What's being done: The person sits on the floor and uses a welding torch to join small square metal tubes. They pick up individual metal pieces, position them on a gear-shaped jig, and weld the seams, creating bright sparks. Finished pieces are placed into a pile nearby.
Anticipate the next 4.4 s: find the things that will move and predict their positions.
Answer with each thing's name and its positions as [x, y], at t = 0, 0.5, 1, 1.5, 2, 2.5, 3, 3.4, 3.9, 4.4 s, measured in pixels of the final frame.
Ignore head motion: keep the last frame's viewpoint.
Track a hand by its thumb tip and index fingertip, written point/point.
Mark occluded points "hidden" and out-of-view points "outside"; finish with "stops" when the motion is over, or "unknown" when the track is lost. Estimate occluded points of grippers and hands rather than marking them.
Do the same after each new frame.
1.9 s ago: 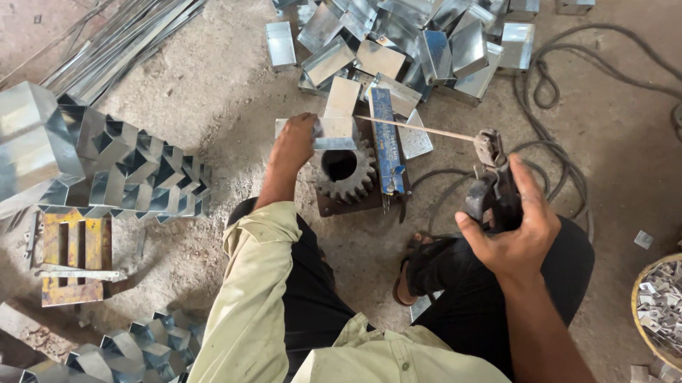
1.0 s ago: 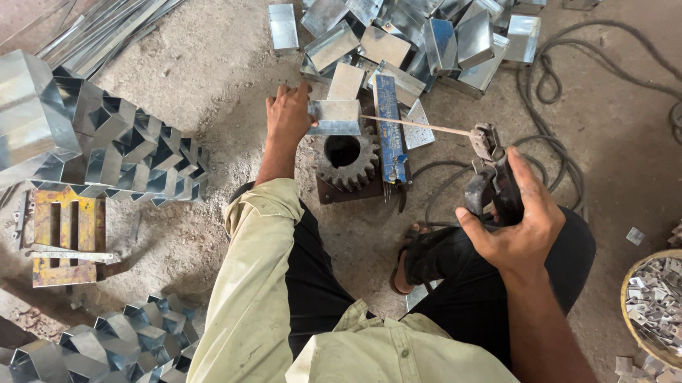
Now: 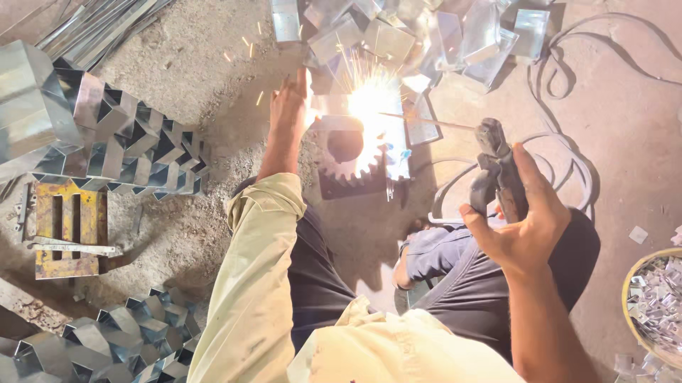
welding electrode holder with rod: [500, 170] [520, 166] [531, 162] [529, 162] [513, 166] [506, 167] [511, 167] [510, 166] [511, 166] [527, 168]
left hand: [314, 111]/[303, 72] [319, 108]/[305, 74] [335, 120]/[310, 81] [318, 124]/[330, 106] [331, 118]/[326, 99] [332, 122]/[328, 89] [297, 98]/[297, 54] [300, 101]/[302, 59] [305, 101]/[306, 60] [300, 99]/[297, 50]
right hand: [467, 200]/[520, 147] [482, 199]/[544, 150] [489, 194]/[556, 147] [488, 195]/[552, 146] [474, 194]/[535, 146] [470, 194]/[529, 147] [472, 195]/[534, 147] [472, 194]/[532, 146] [474, 195]/[534, 148] [484, 198]/[549, 149]

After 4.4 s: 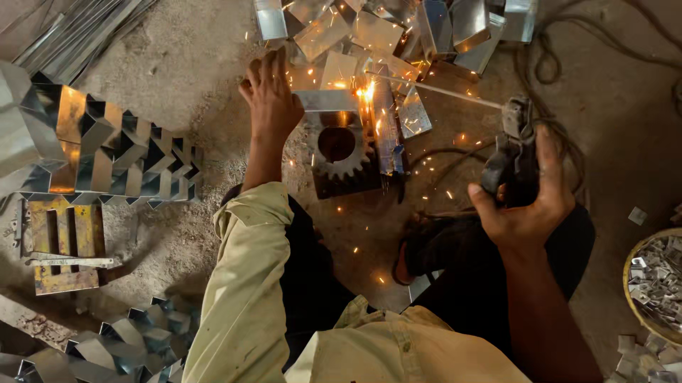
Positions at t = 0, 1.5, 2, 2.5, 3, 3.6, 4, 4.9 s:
welding electrode holder with rod: [517, 150] [511, 153] [505, 157] [487, 152] [492, 150] [496, 146] [494, 145] [512, 139]
rectangular sheet metal box: [323, 106] [335, 118] [318, 101] stops
left hand: [288, 97]/[281, 47] [315, 105]/[320, 103] [319, 111]/[319, 109] [318, 115]/[318, 115] [314, 115]/[316, 114] [315, 116]/[315, 114] [315, 115]/[316, 114] [319, 113]/[320, 110]
right hand: [476, 184]/[538, 129] [467, 180]/[535, 131] [466, 184]/[526, 132] [453, 182]/[507, 126] [458, 182]/[512, 125] [462, 178]/[517, 122] [461, 177]/[515, 122] [473, 171]/[538, 118]

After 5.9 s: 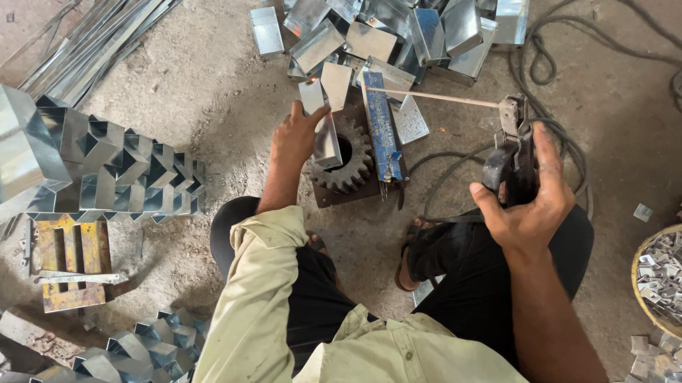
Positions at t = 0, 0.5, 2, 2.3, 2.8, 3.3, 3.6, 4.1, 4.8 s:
welding electrode holder with rod: [515, 150] [512, 149] [489, 156] [490, 155] [516, 153] [538, 150] [553, 154] [539, 150] [468, 131]
rectangular sheet metal box: [321, 123] [312, 127] [319, 118] [319, 115] [323, 111] [317, 134] outside hidden hidden
left hand: [311, 131]/[327, 105] [304, 131]/[315, 114] [288, 112]/[280, 72] [295, 111]/[285, 72] [291, 106]/[282, 62] [307, 152]/[314, 122] [250, 62]/[257, 24] [218, 198]/[203, 193] [280, 267]/[270, 269]
right hand: [478, 181]/[538, 131] [474, 179]/[533, 131] [456, 185]/[509, 134] [457, 184]/[510, 133] [475, 182]/[537, 135] [496, 177]/[567, 132] [508, 180]/[581, 135] [502, 181]/[539, 155] [457, 152]/[466, 141]

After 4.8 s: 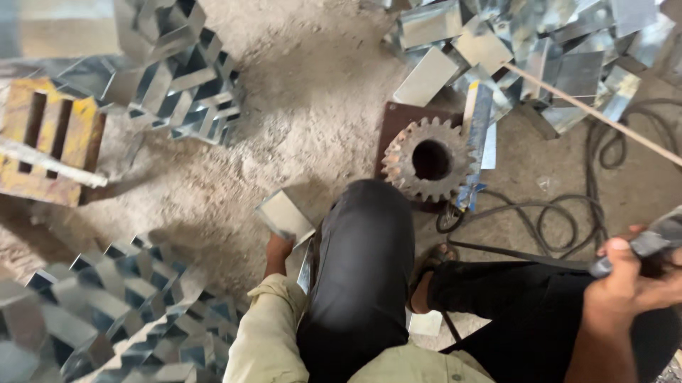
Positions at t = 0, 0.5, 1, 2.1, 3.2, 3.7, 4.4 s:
welding electrode holder with rod: [655, 239] outside outside [662, 252] [655, 292] [652, 293] [663, 298]
rectangular sheet metal box: [286, 216] [279, 189] [297, 80] [462, 147] [459, 116] [470, 117] [471, 115]
left hand: [296, 228]/[282, 223] [267, 198]/[258, 194] [221, 151]/[203, 99] [439, 159]/[462, 123] [427, 118]/[444, 90] [439, 118]/[456, 89] [437, 117]/[455, 87]
right hand: [624, 250]/[641, 245] [619, 246]/outside [667, 284]/outside [603, 254]/[666, 254] [592, 287]/[658, 294] [593, 290]/[655, 291] [603, 297]/[672, 285]

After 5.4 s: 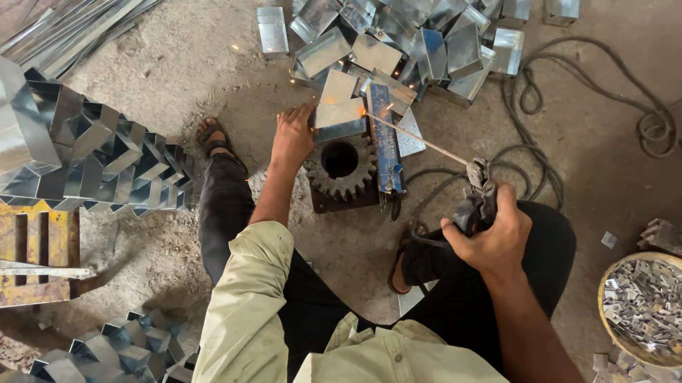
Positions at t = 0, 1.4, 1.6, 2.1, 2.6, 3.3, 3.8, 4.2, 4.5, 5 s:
welding electrode holder with rod: [480, 198] [484, 197] [486, 196] [498, 197] [496, 200] [483, 200] [483, 197] [484, 200] [484, 199] [490, 195]
rectangular sheet metal box: [338, 119] [335, 117] [336, 117] [326, 128] [327, 136] [328, 124] [332, 121] [331, 125] [333, 125] [336, 122]
left hand: [314, 130]/[313, 106] [313, 129]/[317, 115] [316, 125]/[318, 107] [334, 142]/[309, 109] [315, 147]/[338, 124] [322, 134]/[322, 105] [313, 139]/[314, 93] [320, 140]/[320, 95] [320, 142]/[317, 95] [323, 145]/[314, 93]
right hand: [446, 216]/[484, 192] [450, 216]/[486, 187] [451, 214]/[487, 198] [457, 212]/[500, 194] [457, 217]/[500, 198] [449, 218]/[488, 189] [447, 215]/[481, 189] [448, 216]/[486, 193] [448, 215]/[484, 190] [452, 212]/[488, 194]

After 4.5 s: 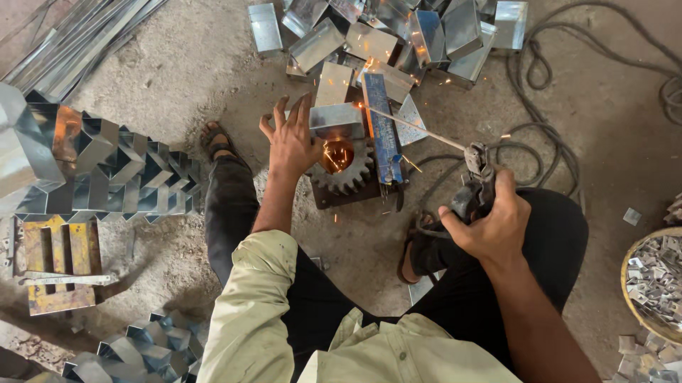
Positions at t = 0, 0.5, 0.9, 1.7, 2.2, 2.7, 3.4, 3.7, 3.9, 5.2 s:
welding electrode holder with rod: [478, 184] [485, 180] [494, 184] [488, 182] [479, 184] [473, 187] [476, 187] [473, 186] [472, 186] [497, 185]
rectangular sheet metal box: [326, 121] [328, 118] [322, 127] [328, 150] [316, 122] [317, 117] stops
left hand: [315, 139]/[306, 93] [318, 142]/[302, 91] [320, 147]/[314, 112] [306, 139]/[308, 122] [319, 131]/[323, 126] [319, 131]/[320, 119] [316, 128]/[315, 118] [316, 128]/[315, 118] [316, 128]/[315, 118] [324, 128]/[306, 100]
right hand: [442, 203]/[477, 174] [447, 200]/[483, 179] [453, 202]/[497, 182] [451, 202]/[492, 185] [445, 205]/[483, 184] [442, 208]/[479, 181] [443, 208]/[481, 184] [442, 208]/[478, 177] [442, 207]/[478, 175] [456, 205]/[502, 177]

